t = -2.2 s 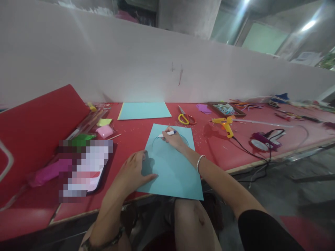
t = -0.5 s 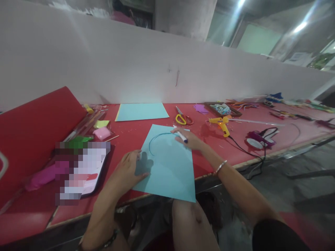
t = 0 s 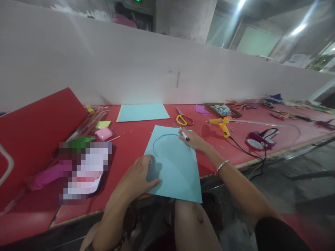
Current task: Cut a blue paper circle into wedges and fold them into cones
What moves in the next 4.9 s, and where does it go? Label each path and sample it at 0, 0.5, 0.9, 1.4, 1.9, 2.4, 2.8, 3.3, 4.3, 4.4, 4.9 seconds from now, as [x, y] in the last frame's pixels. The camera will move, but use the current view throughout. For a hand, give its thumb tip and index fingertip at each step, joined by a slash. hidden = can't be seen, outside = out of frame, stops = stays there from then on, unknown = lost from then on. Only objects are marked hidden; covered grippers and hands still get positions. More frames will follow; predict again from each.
light blue paper sheet: [172, 160] [168, 150] [168, 150] [168, 150] [168, 150] [168, 150] [168, 150] [168, 150] [164, 149] [165, 150] [169, 156]
white marker with blue end: [184, 135] [164, 131] [162, 133] [161, 135] [160, 139] [161, 142] [163, 145] [168, 151] [180, 147] [179, 149] [178, 132]
left hand: [157, 178]/[153, 162] [166, 168]/[161, 163] [164, 172]/[159, 164] [158, 170]/[150, 159] [155, 170]/[146, 157] [156, 170]/[146, 154] [156, 170]/[148, 157] [156, 170]/[148, 157] [152, 162]/[146, 156] [155, 166]/[146, 160] [153, 174]/[145, 159]
right hand: [178, 138]/[177, 135] [160, 129]/[160, 131] [158, 131]/[158, 134] [157, 133]/[157, 136] [156, 138]/[156, 141] [158, 141]/[158, 144] [159, 144]/[159, 148] [164, 150]/[166, 154] [175, 154]/[176, 147] [174, 153]/[176, 147] [172, 131]/[169, 132]

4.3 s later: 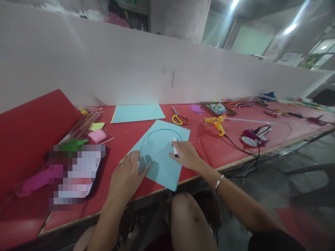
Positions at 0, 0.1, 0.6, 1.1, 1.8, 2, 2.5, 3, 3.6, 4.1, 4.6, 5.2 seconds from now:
light blue paper sheet: [160, 150] [161, 150] [164, 156] [167, 158] stops
white marker with blue end: [175, 147] [175, 149] [173, 132] [160, 138] [163, 136] [162, 137] [158, 141] [157, 146] [164, 154] [173, 156] [182, 153] [196, 147]
left hand: [147, 164]/[141, 157] [150, 167]/[142, 161] [149, 175]/[141, 161] [129, 159]/[120, 152] [142, 165]/[140, 157] [141, 166]/[140, 157] [141, 165]/[139, 157] [141, 165]/[139, 157] [141, 165]/[140, 157] [142, 164]/[139, 157] [141, 164]/[139, 156] [144, 165]/[139, 153]
right hand: [171, 154]/[172, 147] [170, 154]/[172, 147] [167, 131]/[164, 132] [156, 135]/[156, 140] [160, 134]/[160, 138] [159, 135]/[159, 139] [153, 140]/[154, 144] [152, 145]/[154, 149] [160, 154]/[161, 159] [169, 157]/[172, 162] [178, 154]/[182, 157] [191, 153]/[187, 147]

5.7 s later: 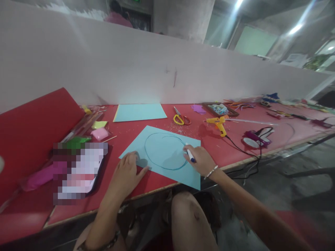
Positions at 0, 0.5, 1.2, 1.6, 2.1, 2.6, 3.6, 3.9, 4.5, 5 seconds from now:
white marker with blue end: [190, 154] [160, 140] [156, 150] [155, 150] [151, 145] [152, 138] [170, 132] [174, 132] [185, 135] [195, 141]
left hand: [146, 165]/[139, 159] [144, 163]/[137, 155] [145, 166]/[136, 154] [145, 167]/[137, 155] [145, 168]/[135, 158] [144, 168]/[134, 158] [145, 167]/[134, 156] stops
right hand: [183, 154]/[182, 150] [155, 134]/[157, 141] [151, 147]/[153, 153] [150, 148]/[153, 154] [146, 143]/[148, 149] [148, 136]/[149, 139] [166, 129]/[167, 133] [170, 130]/[172, 133] [180, 133]/[183, 137] [191, 138]/[192, 142]

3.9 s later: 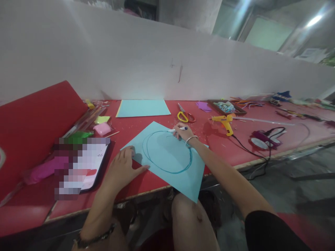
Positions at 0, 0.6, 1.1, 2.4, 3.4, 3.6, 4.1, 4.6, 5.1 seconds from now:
light blue paper sheet: [168, 152] [168, 152] [168, 152] [163, 144] stops
white marker with blue end: [178, 130] [190, 133] [200, 139] [195, 138] [151, 142] [151, 142] [155, 145] [162, 149] [174, 151]
left hand: [147, 165]/[135, 151] [146, 164]/[134, 150] [146, 164]/[135, 152] [139, 162]/[129, 153] stops
right hand: [174, 127]/[176, 131] [184, 130]/[187, 135] [196, 136]/[197, 141] [190, 141]/[187, 137] [142, 143]/[147, 145] [143, 144]/[148, 146] [145, 147]/[152, 149] [154, 151]/[161, 153] [167, 154]/[172, 155]

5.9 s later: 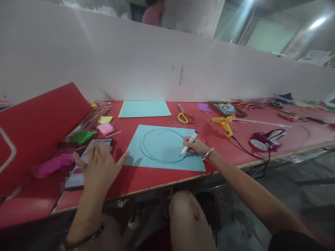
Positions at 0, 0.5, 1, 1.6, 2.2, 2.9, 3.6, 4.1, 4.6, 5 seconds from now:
light blue paper sheet: [164, 146] [164, 145] [165, 145] [168, 149] [172, 156] stops
white marker with blue end: [189, 144] [191, 139] [199, 154] [194, 152] [176, 135] [162, 150] [161, 142] [169, 135] [180, 132] [187, 133]
right hand: [181, 144]/[186, 147] [187, 137]/[185, 141] [194, 159]/[190, 149] [192, 158]/[188, 149] [169, 135]/[166, 141] [155, 149]/[159, 154] [156, 140]/[158, 145] [164, 133]/[166, 137] [176, 129]/[178, 134] [184, 130]/[186, 134]

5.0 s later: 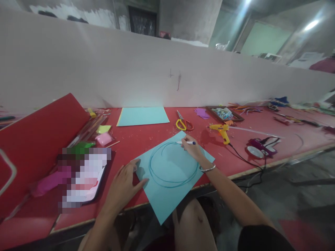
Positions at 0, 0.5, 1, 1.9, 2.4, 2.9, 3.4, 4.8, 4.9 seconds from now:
white marker with blue end: [186, 143] [189, 144] [193, 145] [201, 148] [206, 151] [212, 154] [215, 162] [183, 175] [183, 175]
left hand: [146, 177]/[139, 162] [146, 177]/[139, 161] [146, 177]/[139, 162] [146, 177]/[139, 161] [146, 177]/[139, 160] [146, 176]/[139, 160] [147, 177]/[139, 160] [172, 197]/[175, 190] [172, 197]/[174, 190]
right hand: [183, 140]/[184, 144] [185, 141]/[186, 145] [189, 142]/[190, 145] [197, 144]/[199, 148] [203, 148]/[205, 152] [208, 151]/[210, 156] [211, 156]/[212, 162] [175, 171]/[178, 177] [175, 171]/[178, 177]

